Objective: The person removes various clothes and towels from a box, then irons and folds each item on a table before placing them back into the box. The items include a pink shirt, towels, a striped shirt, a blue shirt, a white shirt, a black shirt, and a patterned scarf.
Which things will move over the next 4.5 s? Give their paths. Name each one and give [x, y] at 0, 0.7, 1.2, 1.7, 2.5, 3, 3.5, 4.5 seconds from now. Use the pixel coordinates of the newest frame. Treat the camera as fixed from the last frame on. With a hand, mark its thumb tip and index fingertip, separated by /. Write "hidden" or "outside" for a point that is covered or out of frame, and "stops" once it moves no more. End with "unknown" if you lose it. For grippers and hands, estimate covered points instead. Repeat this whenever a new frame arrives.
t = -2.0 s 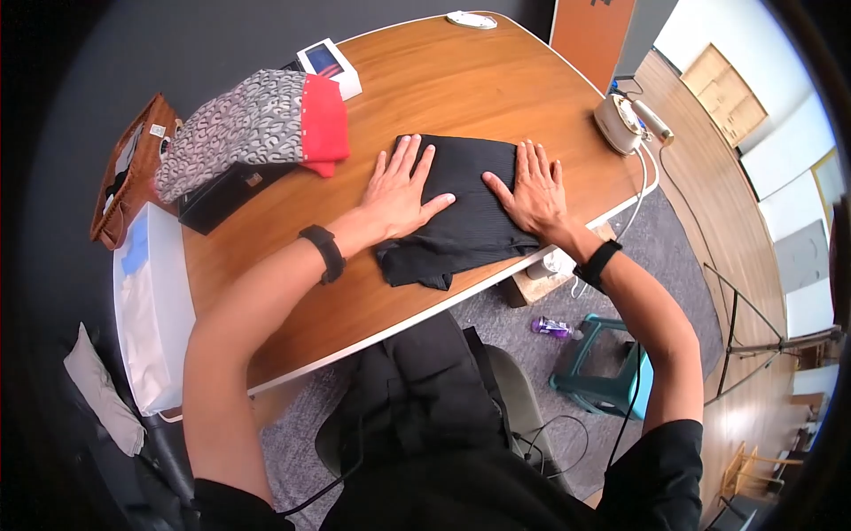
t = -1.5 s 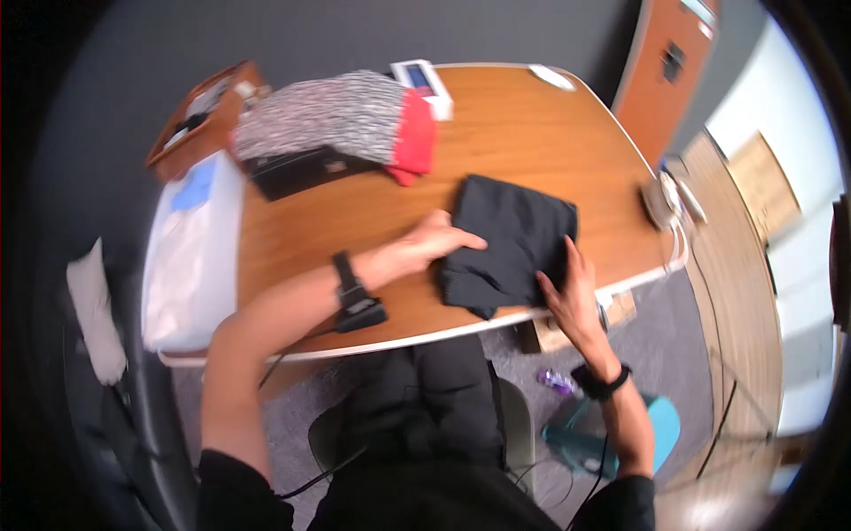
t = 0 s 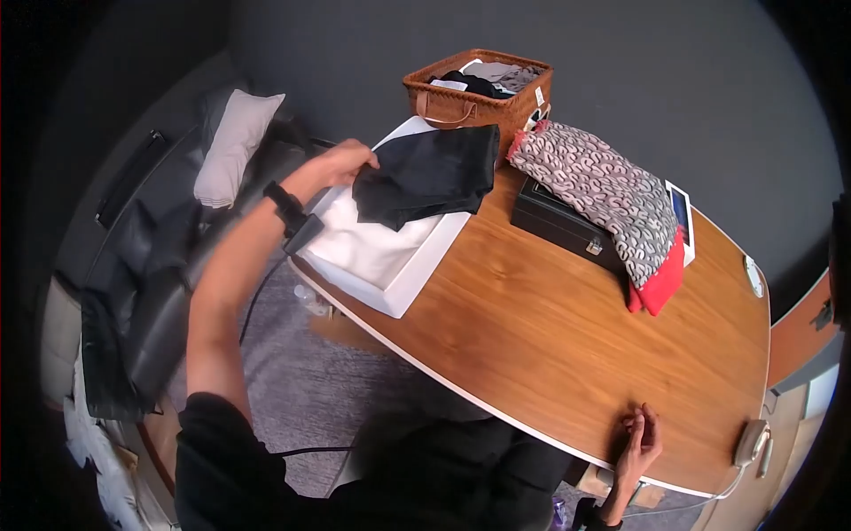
folded black shirt: [427, 173] [428, 157] [439, 166] [436, 169] [440, 163] [449, 158] [425, 156] [425, 156]
animal-print scarf with red border: [605, 199] [605, 199] [605, 199] [605, 199] [605, 199] [605, 199] [605, 199] [675, 207]
left hand: [381, 155]/[382, 159] [394, 135]/[388, 115] [452, 156]/[423, 114] [478, 167]/[460, 131] [437, 191]/[429, 151] [449, 175]/[440, 146] [460, 174]/[469, 155] [767, 156]/[764, 150]

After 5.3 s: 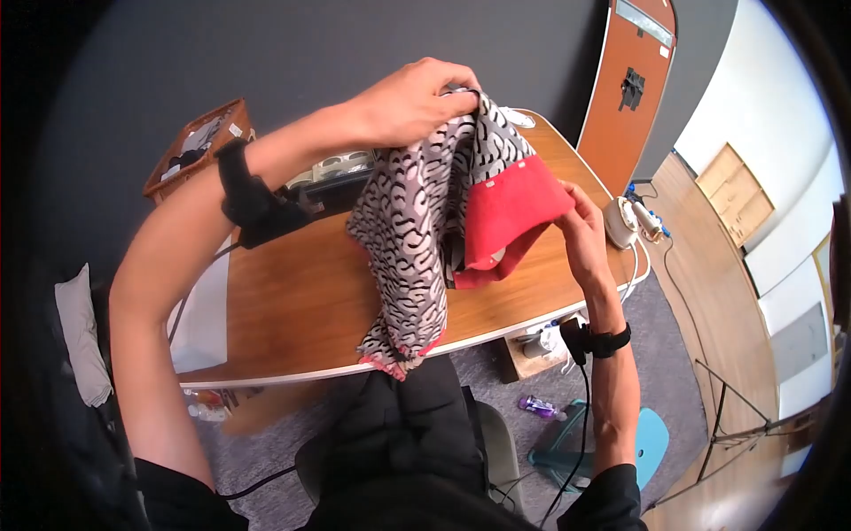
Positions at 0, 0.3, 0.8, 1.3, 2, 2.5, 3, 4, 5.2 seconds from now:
animal-print scarf with red border: [439, 212] [417, 215] [483, 178] [575, 172] [574, 212] [520, 183] [482, 192] [453, 251] [449, 324]
left hand: [474, 102]/[470, 113] [479, 109]/[481, 127] [383, 62]/[388, 85] [530, 203]/[480, 115] [519, 130]/[532, 66] [321, 40]/[358, 24] [213, 35]/[244, 28] [339, 426]/[365, 411] [451, 488]/[457, 482]
right hand: [548, 202]/[543, 183] [502, 226]/[497, 199] [597, 99]/[589, 92] [560, 36]/[540, 24] [640, 66]/[629, 48] [731, 132]/[719, 120] [712, 150]/[702, 141] [637, 242]/[629, 224] [540, 279]/[548, 246]

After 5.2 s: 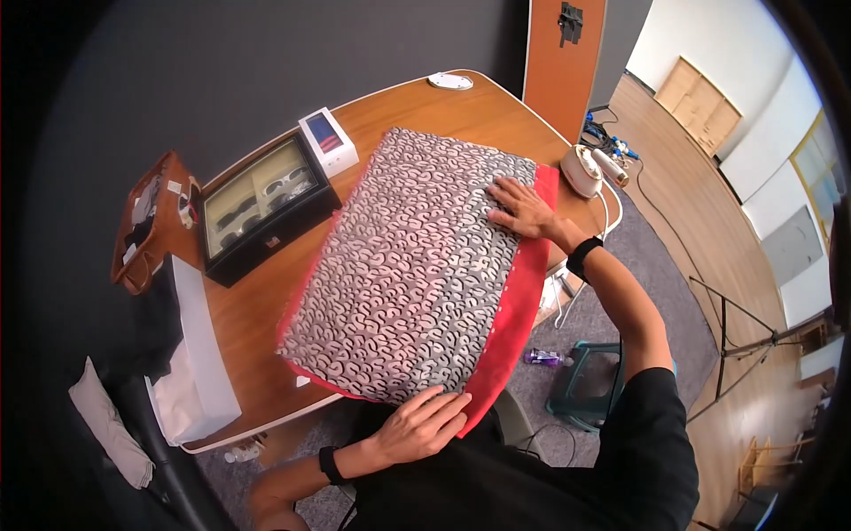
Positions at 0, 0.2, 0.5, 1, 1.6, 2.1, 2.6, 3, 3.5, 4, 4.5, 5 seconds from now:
animal-print scarf with red border: [419, 272] [418, 270] [415, 273] [409, 270] [412, 246] [400, 249] [414, 236] [429, 203] [436, 215] [440, 213] [443, 210] [444, 202]
left hand: [452, 423]/[456, 415] [463, 421]/[468, 413] [458, 417]/[467, 403] [414, 404]/[431, 359] [296, 348]/[303, 334] [305, 328]/[312, 307] [300, 356]/[302, 347] [333, 188]/[339, 187] [351, 186]/[348, 179] [346, 179]/[344, 174] [364, 211]/[354, 180] [376, 255]/[411, 230]
right hand: [493, 211]/[495, 182] [511, 198]/[522, 174] [496, 265]/[493, 232] [486, 398]/[464, 377] [544, 318]/[538, 329] [556, 295]/[543, 293] [564, 304]/[564, 314] [553, 177]/[543, 181] [521, 167]/[523, 174] [522, 157]/[524, 163] [539, 201]/[552, 179] [548, 239]/[551, 222]

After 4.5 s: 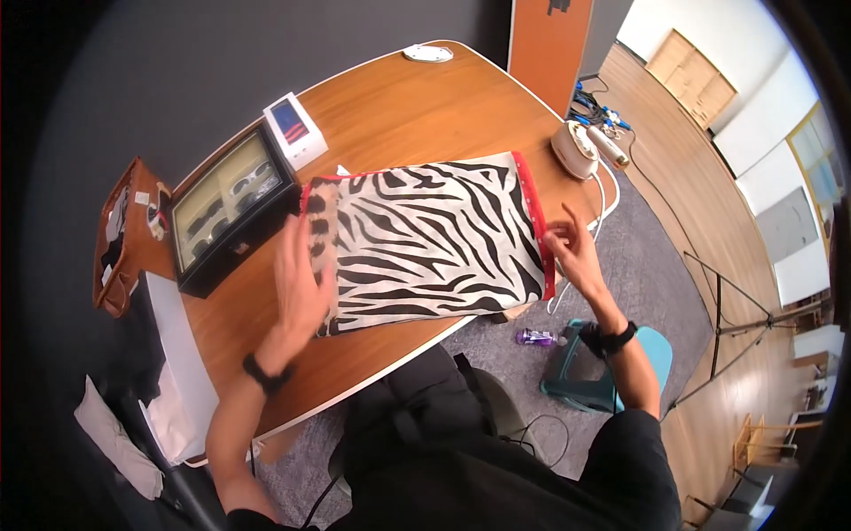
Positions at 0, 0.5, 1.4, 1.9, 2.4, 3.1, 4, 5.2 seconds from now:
animal-print scarf with red border: [428, 243] [429, 243] [425, 259] [426, 277] [418, 285] [481, 75] [430, 234] [407, 255]
left hand: [332, 265]/[314, 228] [354, 312]/[392, 281] [438, 360]/[458, 320] [463, 360]/[486, 337] [452, 385]/[477, 366] outside [305, 262]/[301, 230] [329, 216]/[327, 220]
right hand: [545, 234]/[561, 203] [553, 283]/[557, 260] [535, 320]/[533, 324] [509, 392]/[502, 372] [536, 279]/[519, 280] [639, 131]/[620, 115] [514, 255]/[512, 246] [448, 157]/[449, 148]

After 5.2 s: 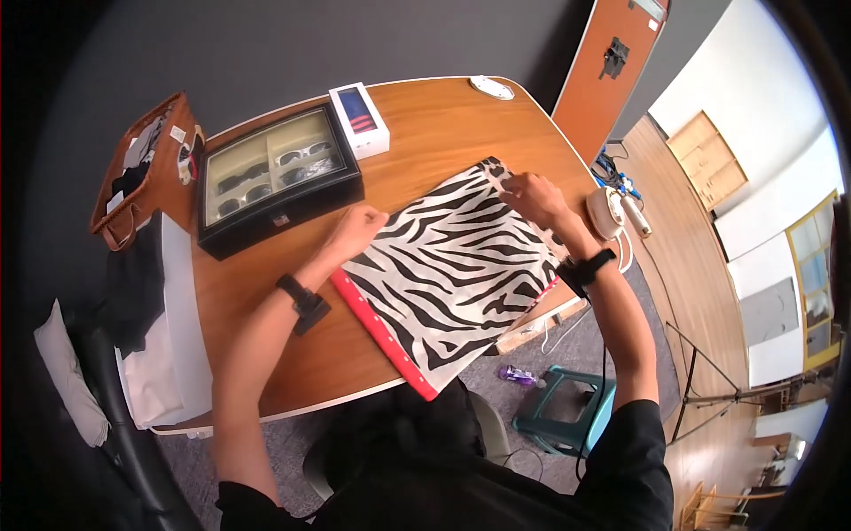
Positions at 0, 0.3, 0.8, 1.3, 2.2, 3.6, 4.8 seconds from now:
animal-print scarf with red border: [449, 272] [452, 276] [447, 271] [440, 270] [432, 264] [443, 267] [458, 281]
small white iron: [606, 212] [606, 212] [606, 212] [606, 212] [611, 216] [576, 249] [423, 213]
left hand: [384, 217]/[377, 219] [389, 214]/[382, 214] [371, 222]/[364, 212] [407, 253]/[397, 208] [404, 388]/[439, 349] [401, 384]/[435, 362] [387, 334]/[376, 278]
right hand: [509, 194]/[509, 185] [463, 165]/[455, 156] [458, 169]/[456, 164] [462, 194]/[466, 167] [608, 215]/[621, 205] [571, 251]/[591, 232] [422, 219]/[435, 186]

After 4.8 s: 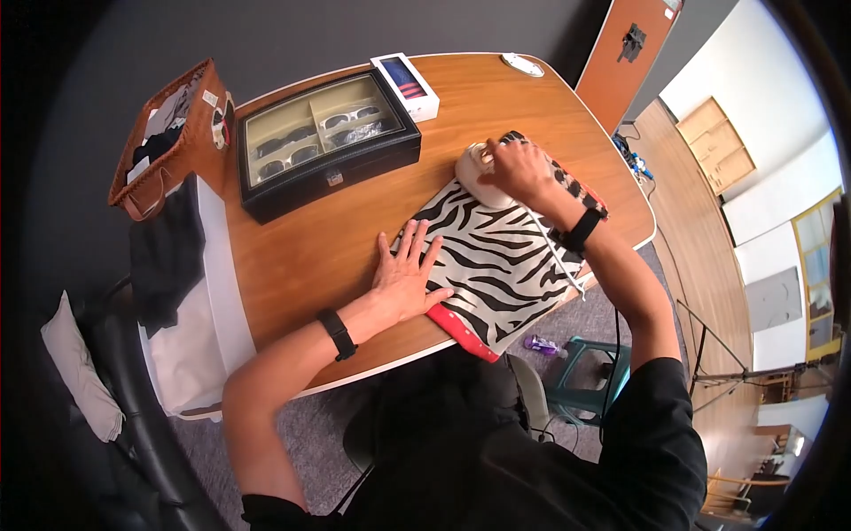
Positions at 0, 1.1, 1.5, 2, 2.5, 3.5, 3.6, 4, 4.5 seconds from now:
animal-print scarf with red border: [492, 252] [492, 252] [492, 252] [492, 252] [492, 252] [492, 252] [492, 252] [509, 211] [502, 209]
small white iron: [484, 174] [486, 162] [519, 140] [520, 165] [520, 143] [600, 163] [617, 167] [607, 179] [581, 189]
left hand: [449, 292]/[436, 237] [472, 253]/[458, 201] [475, 254]/[459, 197] [475, 253]/[459, 199] [473, 252]/[450, 197] [506, 261]/[506, 207] [509, 253]/[508, 201] [527, 224]/[527, 181] [522, 324]/[544, 268]
right hand: [482, 180]/[494, 150] [488, 171]/[495, 145] [514, 144]/[525, 122] [522, 173]/[525, 144] [515, 150]/[524, 127] [594, 169]/[602, 147] [610, 169]/[618, 148] [603, 189]/[608, 161] [577, 197]/[579, 169]

